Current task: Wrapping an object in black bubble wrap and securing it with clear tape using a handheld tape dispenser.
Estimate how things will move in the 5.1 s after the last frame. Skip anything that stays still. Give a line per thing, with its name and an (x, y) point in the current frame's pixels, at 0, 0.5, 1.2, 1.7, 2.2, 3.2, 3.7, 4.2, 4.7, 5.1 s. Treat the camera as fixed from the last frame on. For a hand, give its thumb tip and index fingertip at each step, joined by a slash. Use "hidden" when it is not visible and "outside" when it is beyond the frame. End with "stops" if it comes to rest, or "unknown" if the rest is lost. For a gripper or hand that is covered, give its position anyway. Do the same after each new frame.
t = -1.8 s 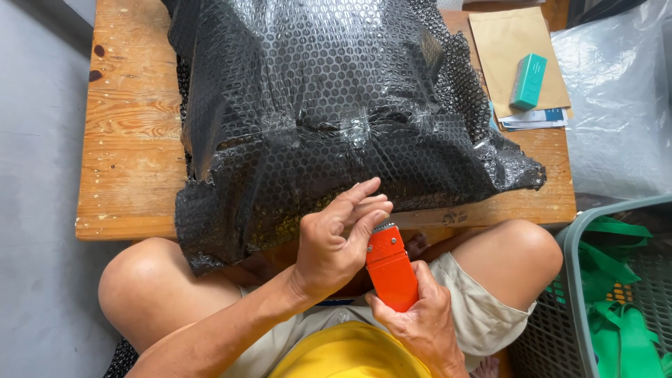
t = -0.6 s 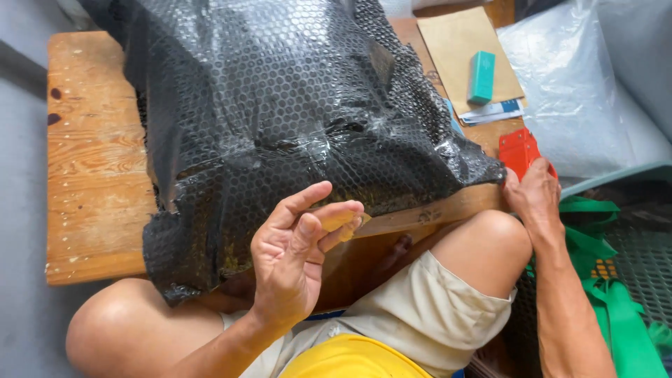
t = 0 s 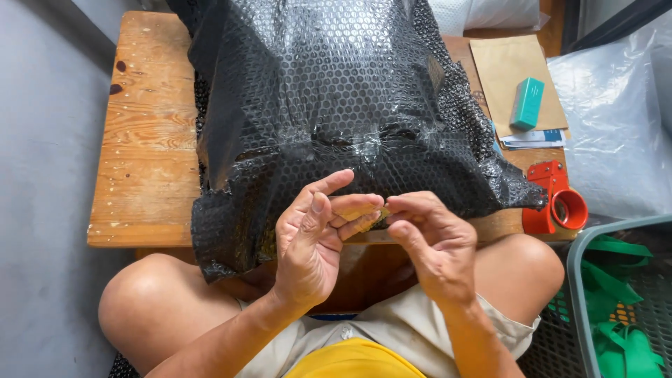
black bubble-wrapped package: (331, 110) (331, 110) (331, 110) (293, 105) (285, 106) (294, 98) (284, 105) (291, 101) stops
piece of clear tape: (364, 217) (344, 217) (308, 242) (243, 174) (217, 178) (240, 177) (211, 188) (214, 186) (214, 186) (219, 188)
left hand: (317, 202)/(346, 175) (272, 233)/(324, 183) (228, 166)/(201, 141) (227, 187)/(225, 185) (214, 189)/(209, 179) (233, 188)/(223, 175) (230, 189)/(219, 181) (234, 188)/(218, 181) (220, 183)/(220, 183) (238, 204)/(227, 191)
right hand: (392, 228)/(393, 206) (349, 231)/(352, 226) (327, 248)/(330, 239) (249, 163)/(248, 156) (211, 160)/(218, 156) (241, 176)/(250, 157) (214, 197)/(225, 182) (221, 215)/(220, 166) (227, 217)/(223, 177) (225, 225)/(218, 181)

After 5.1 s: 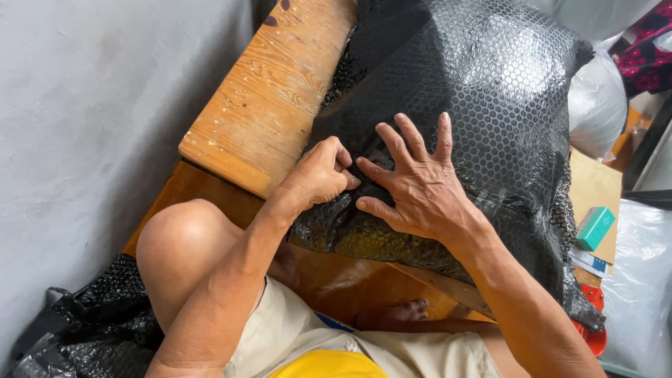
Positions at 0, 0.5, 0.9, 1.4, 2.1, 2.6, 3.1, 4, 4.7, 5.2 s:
black bubble-wrapped package: (446, 128) (444, 128) (443, 127) (448, 127) (459, 127) (479, 138) (504, 154) (497, 153) (499, 153) (503, 147)
piece of clear tape: (364, 165) (368, 164) (389, 146) stops
left hand: (355, 184)/(348, 167) (353, 177)/(343, 167) (351, 177)/(342, 169) (353, 176)/(352, 162) (380, 187)/(379, 161) (396, 185)/(360, 144) (410, 185)/(374, 110) (523, 267)/(540, 247) (523, 274)/(536, 250) (522, 272)/(534, 250)
right hand: (357, 199)/(362, 158) (371, 173)/(395, 138) (391, 162)/(404, 127) (383, 136)/(408, 124) (380, 136)/(404, 115) (516, 208)/(558, 187) (484, 237)/(532, 213) (521, 240)/(505, 232) (500, 241)/(496, 236) (496, 237)/(485, 230)

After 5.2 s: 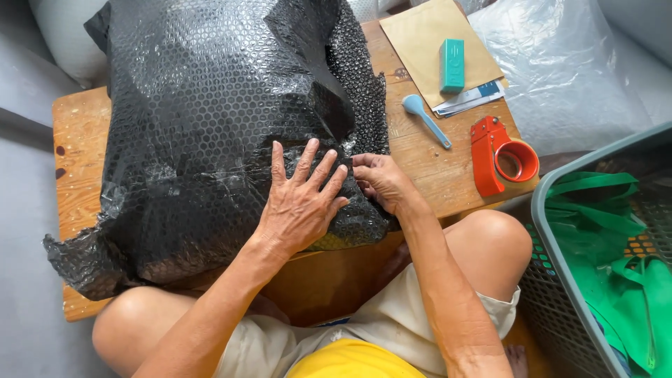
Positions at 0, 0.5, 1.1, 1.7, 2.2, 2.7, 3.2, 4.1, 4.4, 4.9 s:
black bubble-wrapped package: (226, 126) (229, 126) (227, 127) (226, 127) (236, 130) (226, 133) (228, 136) (240, 154) stops
red tape dispenser: (501, 156) (501, 156) (501, 156) (501, 156) (501, 156) (490, 141) (423, 225) (382, 307) (378, 309) (385, 323)
left hand: (348, 195)/(343, 167) (347, 195)/(343, 166) (348, 196)/(344, 162) (345, 192)/(342, 158) (361, 196)/(350, 165) (352, 196)/(341, 164) (371, 188)/(365, 156) (354, 266)/(363, 242) (360, 267)/(360, 242) (362, 271)/(361, 246)
right hand: (345, 167)/(349, 162) (352, 156)/(367, 145) (349, 174)/(354, 175) (376, 143)/(382, 131) (416, 162)/(433, 149) (478, 147)/(498, 155) (438, 228)/(423, 224) (386, 326)/(383, 311) (364, 350)/(378, 318) (374, 358)/(388, 331)

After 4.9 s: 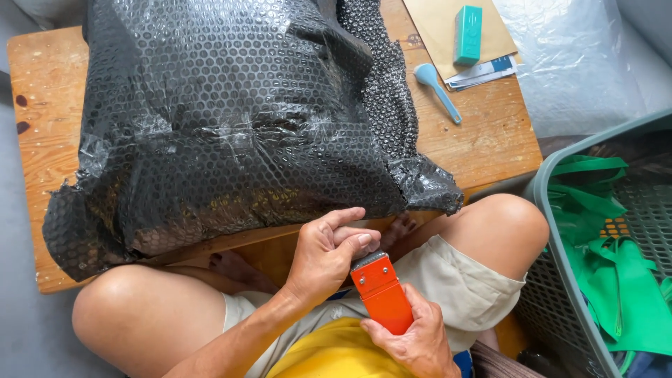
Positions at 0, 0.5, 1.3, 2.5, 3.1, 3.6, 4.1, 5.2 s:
red tape dispenser: (382, 293) (378, 292) (378, 287) (386, 283) (378, 280) (392, 288) (558, 160) (522, 128)
piece of clear tape: hidden hidden hidden hidden hidden (389, 248) (355, 220) (341, 214)
left hand: (364, 240)/(362, 214) (360, 237)/(359, 211) (357, 234)/(354, 207) (380, 267)/(386, 240) (361, 245)/(364, 212) (393, 272)/(400, 249) (340, 245)/(335, 184) (334, 273)/(298, 186)
right hand: (369, 328)/(384, 301) (363, 324)/(376, 300) (362, 320)/(374, 297) (360, 306)/(373, 287) (362, 312)/(373, 295) (368, 302)/(373, 282) (500, 171)/(543, 161) (362, 203)/(354, 184)

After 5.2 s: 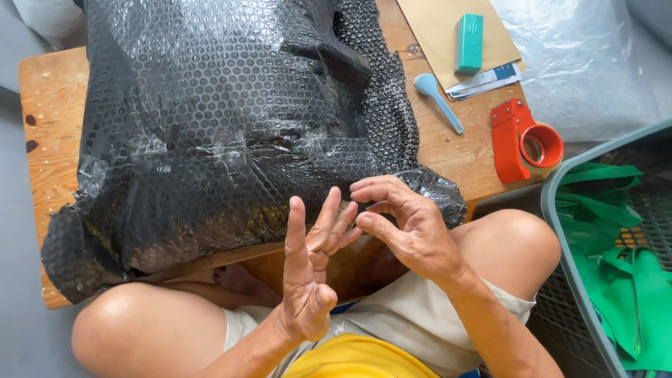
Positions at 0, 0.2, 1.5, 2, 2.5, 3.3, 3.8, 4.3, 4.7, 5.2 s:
black bubble-wrapped package: (226, 113) (226, 113) (237, 106) (235, 109) (241, 113) (232, 118) (239, 114) stops
piece of clear tape: (338, 233) (347, 222) (449, 163) (357, 142) (362, 155) (345, 153) stops
left hand: (331, 294)/(297, 205) (341, 299)/(301, 211) (364, 201)/(350, 169) (379, 217)/(355, 166) (390, 228)/(372, 183) (387, 225)/(375, 188) (392, 229)/(382, 200) (389, 226)/(383, 203) (366, 190)/(344, 163) (348, 186)/(331, 156)
right hand: (362, 220)/(354, 201) (358, 221)/(352, 205) (453, 173)/(457, 167) (369, 139)/(364, 131) (368, 153)/(369, 149) (339, 157)/(364, 120) (352, 161)/(339, 142) (358, 150)/(341, 135) (368, 165)/(341, 157) (337, 150)/(351, 153)

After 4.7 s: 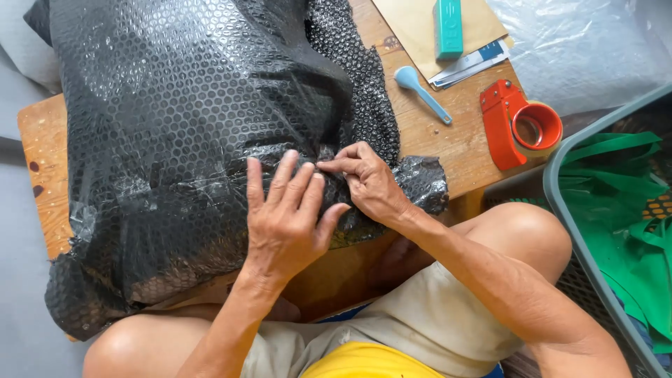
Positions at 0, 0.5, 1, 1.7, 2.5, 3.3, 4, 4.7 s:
black bubble-wrapped package: (208, 136) (208, 136) (205, 135) (198, 136) (224, 153) (186, 153) (195, 140) (208, 120)
left hand: (345, 201)/(320, 176) (330, 197)/(308, 170) (328, 198)/(308, 170) (210, 199)/(155, 177) (70, 209)/(59, 208) (87, 149)/(43, 112) (93, 147)/(46, 113) outside/(7, 44)
right hand: (351, 171)/(322, 166) (319, 159)/(337, 158) (332, 164)/(342, 158) (312, 164)/(313, 140) (251, 225)/(236, 191) (137, 148)/(94, 90) (33, 81)/(75, 55) (19, 87)/(38, 40)

